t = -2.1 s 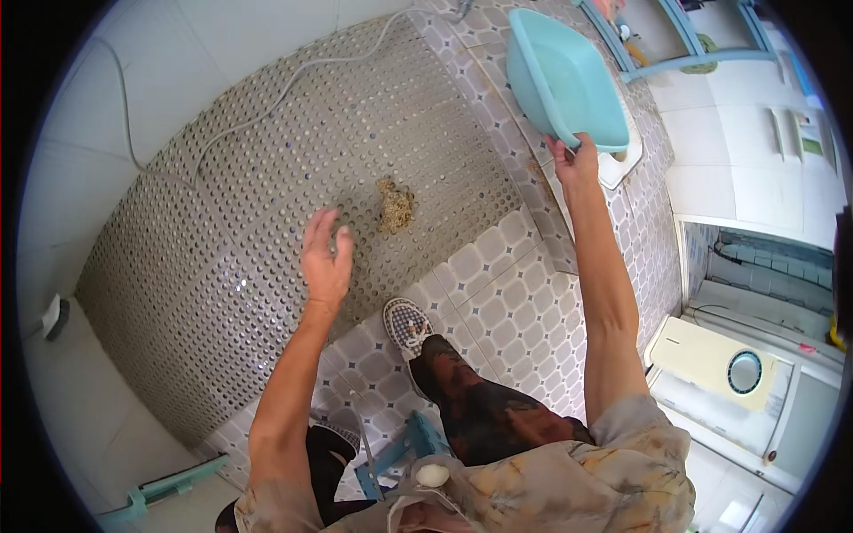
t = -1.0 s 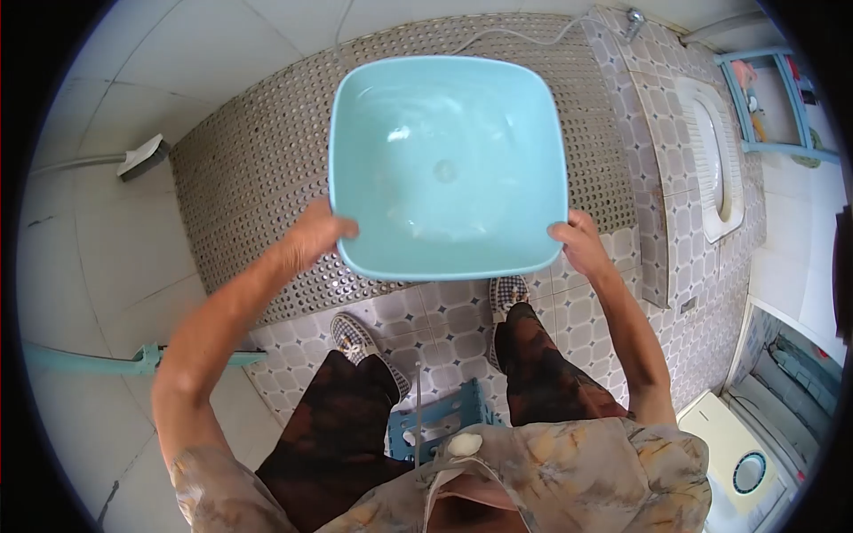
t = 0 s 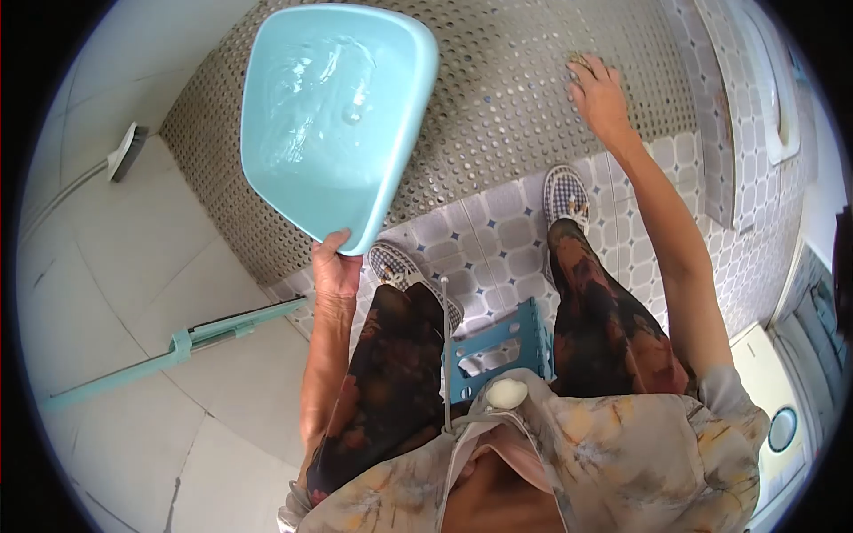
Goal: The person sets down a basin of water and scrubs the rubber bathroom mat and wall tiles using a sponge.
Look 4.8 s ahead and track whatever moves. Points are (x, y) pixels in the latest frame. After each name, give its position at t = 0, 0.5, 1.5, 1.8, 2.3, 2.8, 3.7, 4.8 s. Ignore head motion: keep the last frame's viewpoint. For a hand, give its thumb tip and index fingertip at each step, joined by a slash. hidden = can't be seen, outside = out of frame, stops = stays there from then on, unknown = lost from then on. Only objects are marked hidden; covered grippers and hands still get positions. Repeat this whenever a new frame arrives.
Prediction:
light blue plastic basin: (336, 123) (322, 100) (322, 91) (311, 92) (306, 94) (310, 94) (298, 90) (333, 117)
brown scrubbing sponge: (580, 64) (396, 33) (393, 3) (400, 133) (395, 157) (402, 56) (359, 141) (350, 84)
left hand: (346, 233)/(337, 209) (348, 212)/(341, 186) (356, 200)/(347, 179) (347, 196)/(341, 180) (339, 199)/(337, 183) (336, 203)/(333, 183) (330, 197)/(332, 188) (359, 211)/(337, 191)
right hand: (569, 86)/(572, 62) (396, 35)/(396, 1) outside (397, 121)/(401, 121) (394, 136)/(388, 124) (411, 54)/(414, 36) (362, 167)/(357, 113) (359, 85)/(333, 67)

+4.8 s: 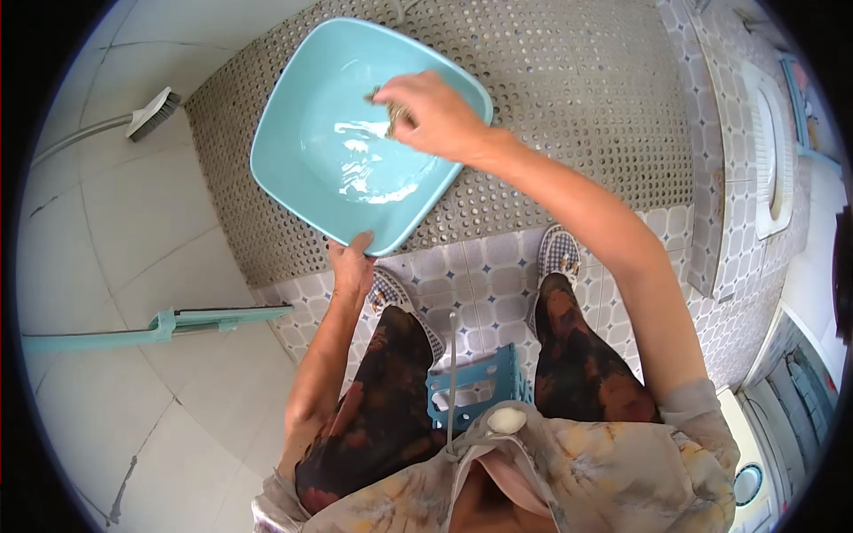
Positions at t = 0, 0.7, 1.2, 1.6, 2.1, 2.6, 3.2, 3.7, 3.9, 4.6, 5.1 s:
light blue plastic basin: (363, 139) (360, 135) (335, 152) (330, 153) (329, 155) (328, 156) (330, 159) (332, 156) stops
brown scrubbing sponge: (393, 113) (516, 63) (480, 148) (637, 85) (557, 67) (466, 86) (446, 67) (656, 78) (519, 97) (567, 123) (675, 185)
left hand: (369, 234)/(350, 211) (330, 232)/(321, 213) (275, 225)/(273, 211) (266, 208)/(262, 202) (265, 205)/(252, 202) (269, 198)/(245, 196) (271, 203)/(246, 203) (274, 201)/(246, 204) (275, 203)/(249, 206) stops
right hand: (401, 117)/(381, 93) (513, 57)/(514, 34) (486, 165)/(474, 142) (628, 80)/(631, 73) (554, 65)/(549, 59) (465, 88)/(462, 85) (449, 72)/(444, 67) (655, 75)/(656, 75) (513, 106)/(511, 101) (562, 138)/(558, 126) (666, 182)/(673, 179)

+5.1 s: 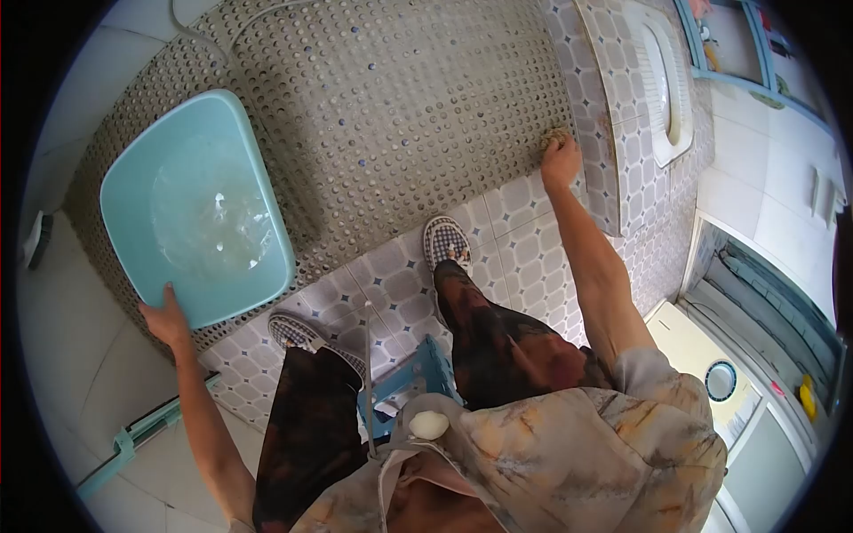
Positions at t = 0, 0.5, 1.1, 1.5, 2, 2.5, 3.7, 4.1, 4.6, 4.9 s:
light blue plastic basin: (197, 211) (197, 210) (197, 210) (198, 210) (199, 211) (198, 211) (198, 215) (197, 221) (188, 228) (184, 232)
brown scrubbing sponge: (556, 140) (515, 141) (505, 152) (485, 170) (548, 154) (578, 149) (543, 44) (620, 76) (587, 61) outside
left hand: (166, 286)/(148, 296) (167, 284)/(148, 294) (165, 284)/(147, 295) (166, 282)/(146, 295) (167, 281)/(148, 293) (166, 283)/(147, 295) (162, 287)/(145, 297) (161, 291)/(144, 301) (163, 306)/(142, 310) (163, 313)/(144, 310)
right hand: (545, 139)/(553, 134) (517, 150)/(519, 136) (510, 158)/(512, 145) (485, 179)/(491, 165) (545, 157)/(552, 154) (575, 149)/(581, 152) (540, 55)/(538, 41) (621, 73)/(623, 67) (589, 72)/(584, 64) outside

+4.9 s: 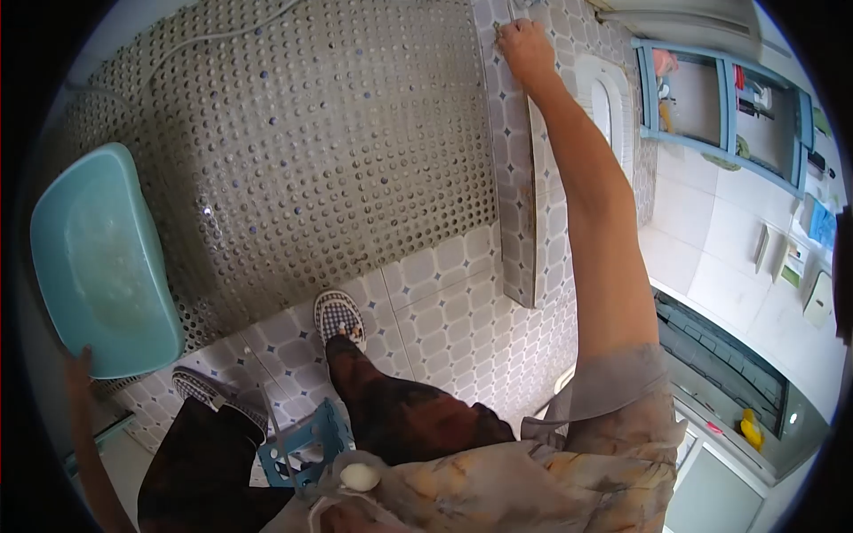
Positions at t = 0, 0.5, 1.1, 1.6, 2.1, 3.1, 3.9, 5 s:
brown scrubbing sponge: (507, 33) (525, 214) (523, 234) (515, 107) (518, 187) (512, 266) (509, 207) (510, 280)
right hand: (506, 45)/(504, 34) (527, 225)/(518, 214) (526, 246)/(516, 233) (515, 123)/(511, 114) (516, 208)/(515, 200) (509, 275)/(511, 273) (508, 218)/(510, 215) (505, 297)/(507, 291)

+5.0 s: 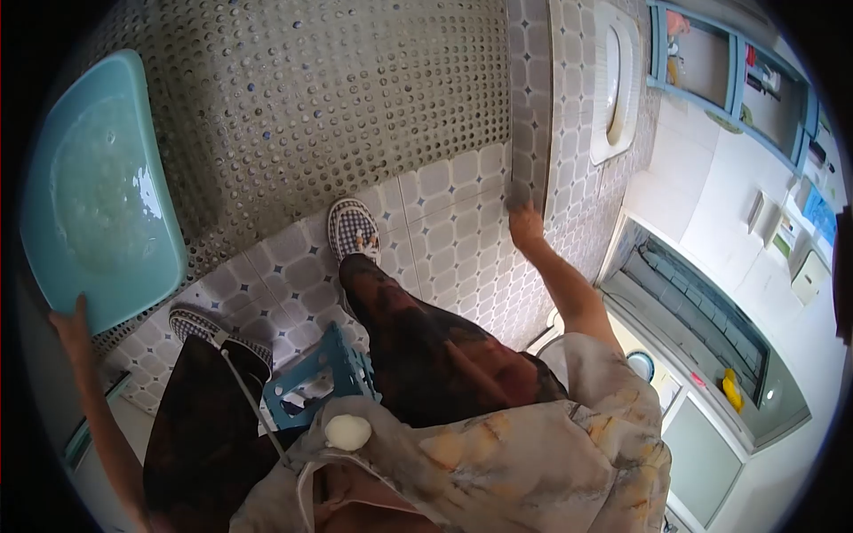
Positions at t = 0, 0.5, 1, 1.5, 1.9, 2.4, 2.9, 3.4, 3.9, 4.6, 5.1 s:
brown scrubbing sponge: (518, 201) (490, 117) (440, 89) (249, 84) outside (183, 12) outside (211, 1) outside hidden (190, 61)
right hand: (513, 218)/(515, 212) (500, 117)/(484, 107) (431, 96)/(442, 72) (247, 109)/(234, 89) outside (185, 19)/(172, 18) (220, 13)/(213, 5) (194, 12)/(194, 9) outside unknown

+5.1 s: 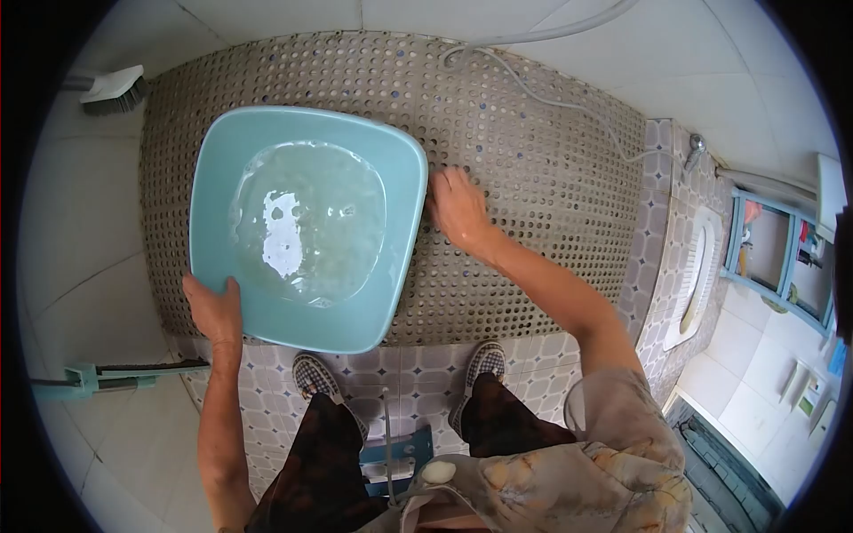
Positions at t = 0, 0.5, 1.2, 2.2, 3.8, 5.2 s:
brown scrubbing sponge: (441, 184) (453, 93) (499, 114) (477, 210) (480, 221) (484, 271)
left hand: (228, 279)/(194, 275) (227, 278)/(193, 273) (227, 280)/(189, 274) (254, 260)/(234, 229) unknown
right hand: (432, 193)/(434, 181) (448, 107)/(460, 98) (491, 127)/(503, 121) (470, 220)/(480, 200) (475, 230)/(479, 219) (475, 277)/(473, 267)

